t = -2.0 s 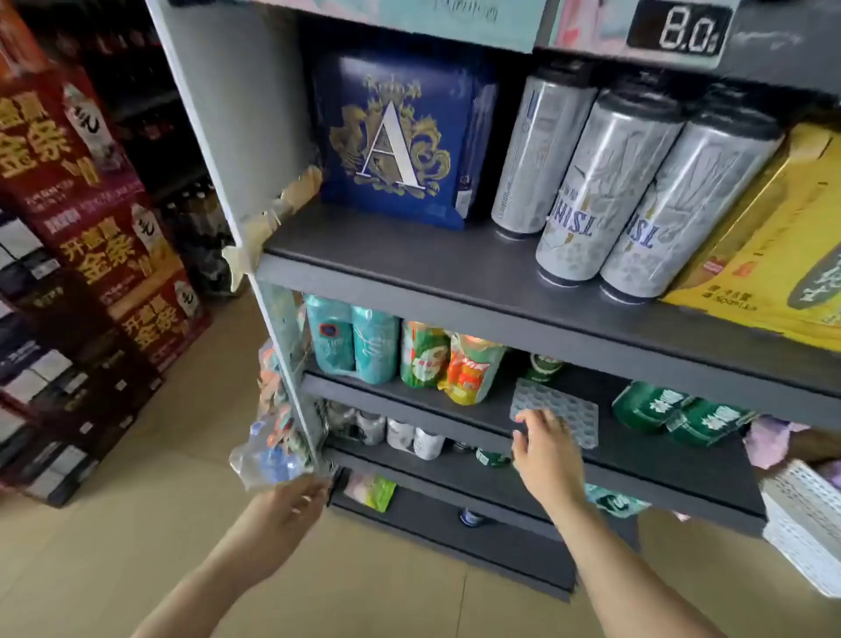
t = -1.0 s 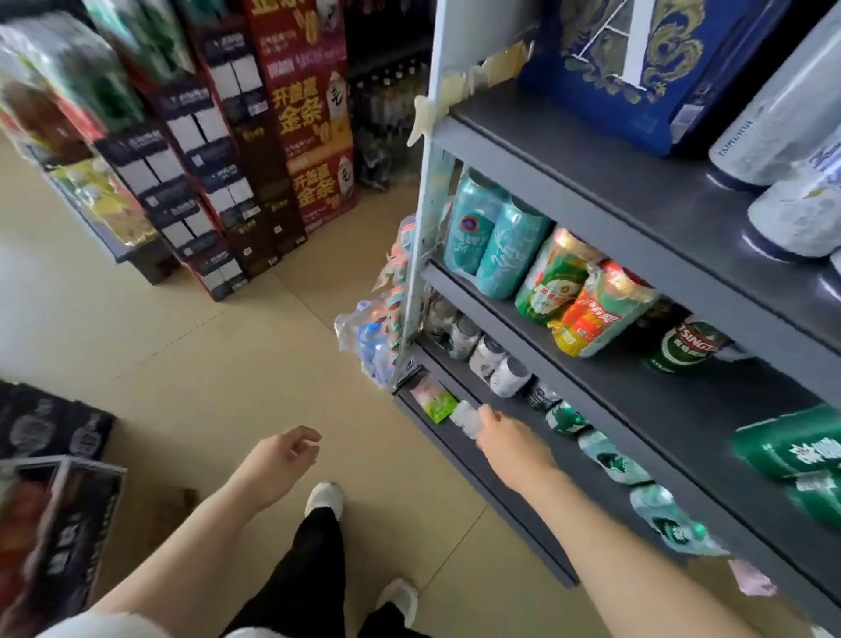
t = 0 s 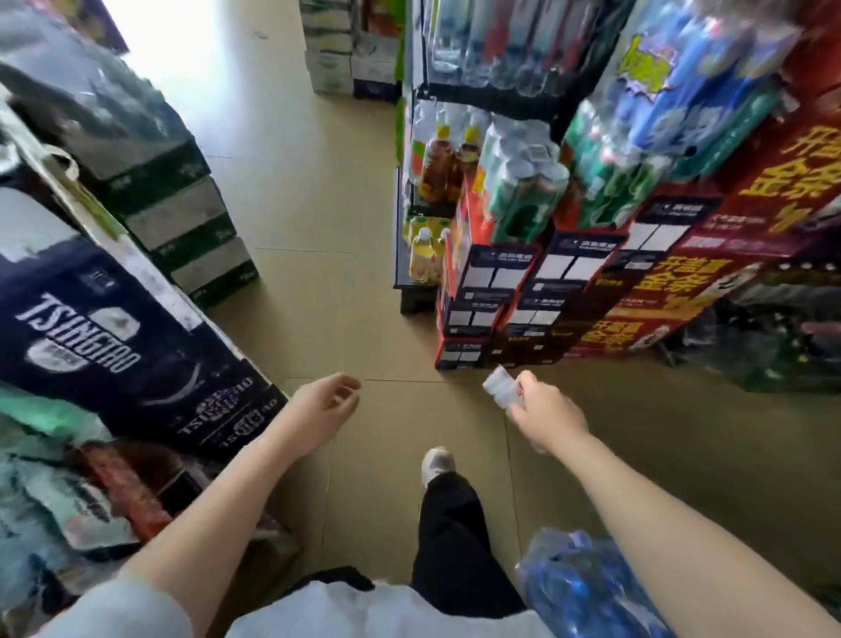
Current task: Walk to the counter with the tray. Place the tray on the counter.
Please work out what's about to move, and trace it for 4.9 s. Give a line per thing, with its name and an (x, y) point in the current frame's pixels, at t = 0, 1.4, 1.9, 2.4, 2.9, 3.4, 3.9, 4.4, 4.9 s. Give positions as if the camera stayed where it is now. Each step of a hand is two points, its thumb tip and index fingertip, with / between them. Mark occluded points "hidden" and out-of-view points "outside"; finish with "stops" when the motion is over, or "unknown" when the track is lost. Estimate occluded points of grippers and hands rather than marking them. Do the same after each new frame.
transparent plastic tray: (503, 389) (297, 46) outside outside outside outside outside outside outside
left hand: (357, 395)/(361, 387) (207, 15)/(209, 14) outside outside outside outside outside outside outside
right hand: (513, 399)/(519, 397) (299, 45)/(302, 44) outside outside outside outside outside outside outside

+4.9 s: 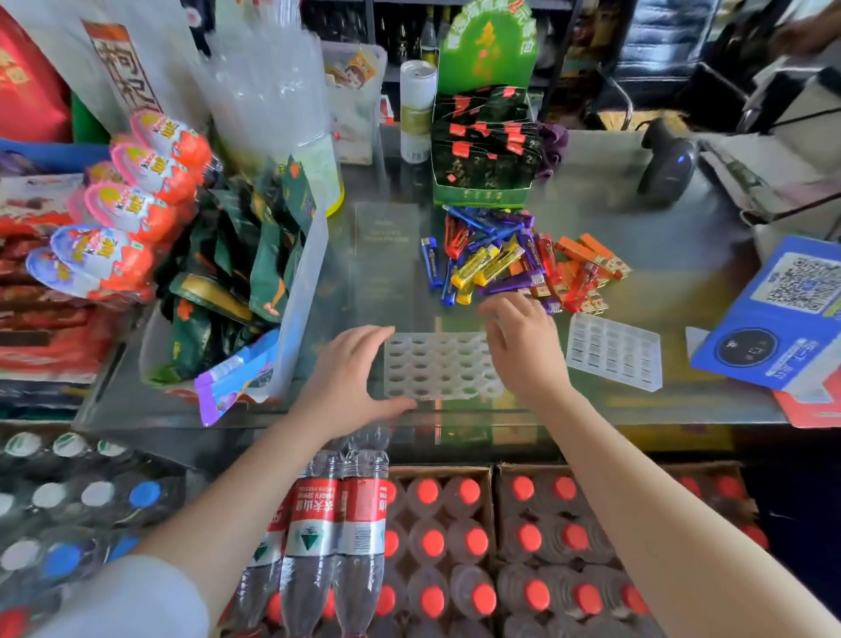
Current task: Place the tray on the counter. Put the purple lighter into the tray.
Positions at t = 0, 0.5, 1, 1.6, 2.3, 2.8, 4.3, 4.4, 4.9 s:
transparent plastic tray: (442, 366) (442, 366) (442, 366) (442, 366) (442, 366) (442, 366) (443, 365) (440, 367) (455, 354)
purple lighter: (502, 311) (475, 311) (458, 305) (409, 332) (408, 307) stops
purple lighter: (510, 283) (510, 283) (510, 283) (510, 283) (494, 289) (482, 294) (421, 327) (410, 331) (412, 326)
left hand: (416, 399)/(392, 324) (429, 392)/(404, 318) (417, 408)/(400, 331) (413, 400)/(385, 334) (416, 396)/(393, 327) (424, 387)/(400, 322) (428, 388)/(407, 336) (427, 389)/(407, 337) (431, 387)/(408, 329)
right hand: (495, 319)/(483, 306) (488, 308)/(479, 298) (467, 310)/(463, 298) (420, 323)/(409, 316) (469, 299)/(463, 276) (497, 305)/(495, 289) (412, 331)/(431, 328) (406, 341)/(432, 335) (461, 315)/(467, 310)

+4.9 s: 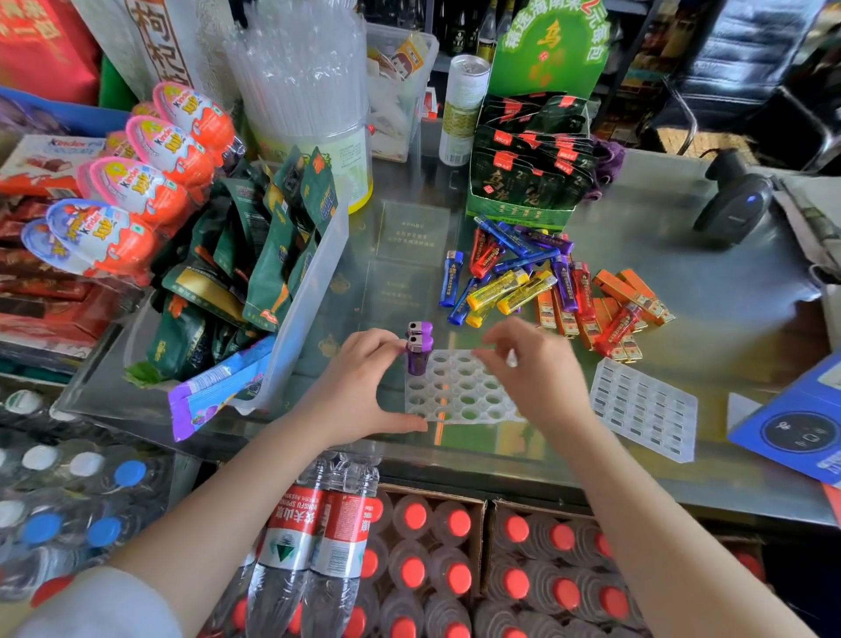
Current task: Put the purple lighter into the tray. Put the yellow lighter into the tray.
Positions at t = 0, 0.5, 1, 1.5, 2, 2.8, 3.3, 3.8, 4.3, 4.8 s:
transparent plastic tray: (463, 387) (483, 378) (478, 381) (441, 392) (469, 387) (465, 391) (448, 395) (471, 372) (477, 369) (464, 377)
purple lighter: (565, 283) (559, 272) (546, 315) (459, 356) (437, 358) (434, 376) (415, 362) (423, 353) stops
left hand: (431, 423)/(417, 351) (448, 409)/(430, 335) (445, 416)/(428, 345) (428, 422)/(411, 348) (430, 432)/(412, 356) (423, 429)/(408, 353) (423, 422)/(410, 349) (430, 405)/(418, 335) (437, 393)/(428, 321) (422, 410)/(413, 338)
right hand: (476, 346)/(483, 340) (556, 289)/(570, 290) (531, 340)/(529, 332) (436, 362)/(435, 357) (409, 376)/(433, 370) (408, 395)/(422, 371) (413, 367)/(428, 345) (492, 311)/(484, 309) (510, 277)/(536, 274) (511, 295)/(513, 302)

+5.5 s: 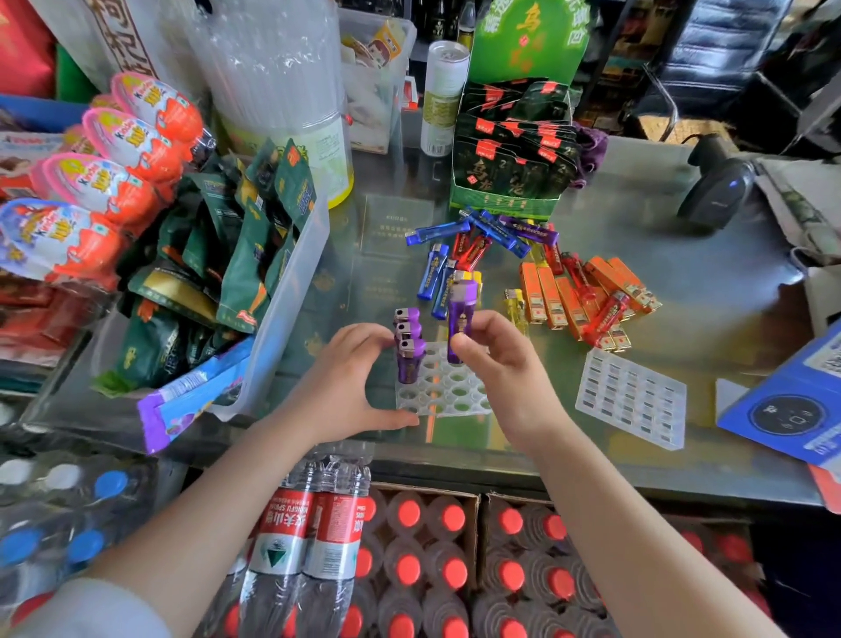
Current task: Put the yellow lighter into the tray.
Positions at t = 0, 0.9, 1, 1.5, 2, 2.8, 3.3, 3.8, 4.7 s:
transparent plastic tray: (453, 381) (462, 374) (461, 374) (458, 375) (467, 390) (464, 396) (463, 393) (459, 374) (455, 387)
purple lighter: (460, 320) (412, 376) (422, 377) (408, 385) stops
yellow lighter: (518, 310) (518, 310) (518, 310) (518, 310) (515, 312) (451, 340) (444, 338) (429, 326) (429, 326)
yellow lighter: (474, 296) (474, 296) (474, 296) (474, 296) (474, 296) (474, 296) (474, 296) (474, 296) (467, 338)
right hand: (452, 338)/(451, 333) (407, 389)/(422, 385) (411, 387)/(425, 383) (421, 389)/(430, 361) (516, 320)/(533, 327) (439, 350)/(458, 349) (434, 352)/(449, 341) (479, 306)/(483, 291) (452, 349)/(464, 353)

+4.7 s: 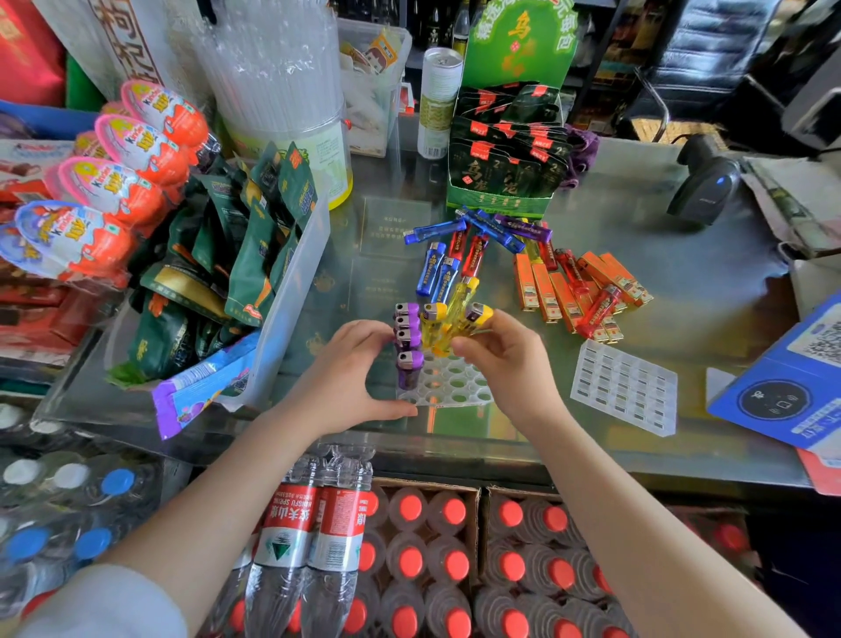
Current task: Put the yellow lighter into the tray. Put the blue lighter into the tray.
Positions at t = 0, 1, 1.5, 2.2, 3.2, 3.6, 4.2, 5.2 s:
transparent plastic tray: (453, 378) (445, 390) (451, 376) (449, 377) (442, 380) (454, 367) (467, 336) (474, 354)
purple lighter: (524, 229) (524, 229) (524, 229) (524, 229) (524, 229) (524, 229) hidden (452, 383)
yellow lighter: (464, 326) (434, 343) (431, 312) stops
yellow lighter: (460, 299) (460, 299) (459, 304) (463, 321) (427, 356) (435, 337) stops
left hand: (422, 410)/(408, 335) (421, 419)/(408, 348) (412, 410)/(400, 339) (411, 410)/(397, 340) (412, 411)/(397, 342) (417, 402)/(404, 334) (431, 369)/(421, 297) (420, 416)/(397, 325)
right hand: (450, 341)/(461, 344) (434, 365)/(451, 358) (458, 291)/(485, 290) (466, 319)/(466, 325) (427, 362)/(426, 356) (505, 301)/(493, 297) (538, 228)/(536, 225) (427, 392)/(436, 388)

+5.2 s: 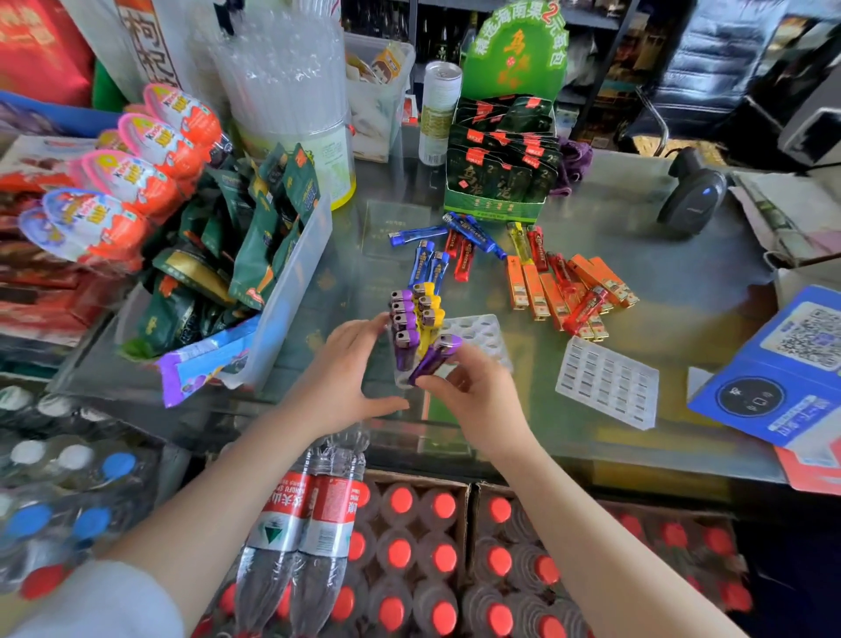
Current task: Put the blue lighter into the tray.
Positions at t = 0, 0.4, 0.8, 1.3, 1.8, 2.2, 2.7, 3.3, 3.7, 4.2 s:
transparent plastic tray: (463, 345) (456, 346) (456, 346) (450, 352) (434, 354) (437, 358) (436, 359) (433, 356) (423, 351) (423, 352)
purple lighter: (435, 359) (410, 370) (403, 369) (374, 349) stops
blue lighter: (438, 270) (438, 270) (438, 270) (438, 270) (435, 279) (434, 298) (433, 307) (426, 311) stops
blue lighter: (420, 262) (420, 262) (420, 262) (420, 262) (420, 262) (420, 262) (420, 262) (420, 262) (415, 264) (441, 267)
left hand: (410, 402)/(392, 316) (376, 406)/(360, 335) (383, 391)/(366, 322) (417, 390)/(401, 326) (393, 393)/(386, 317) (393, 394)/(386, 322) (393, 392)/(390, 321) (390, 391)/(387, 325) (382, 390)/(376, 322) (381, 390)/(374, 316)
right hand: (417, 377)/(424, 373) (411, 378)/(419, 376) (409, 373)/(423, 371) (470, 301)/(460, 299) (433, 273)/(451, 281) (431, 304)/(432, 304) (429, 318)/(434, 310) (459, 304)/(437, 296) (408, 258)/(437, 275) (437, 280)/(444, 277)

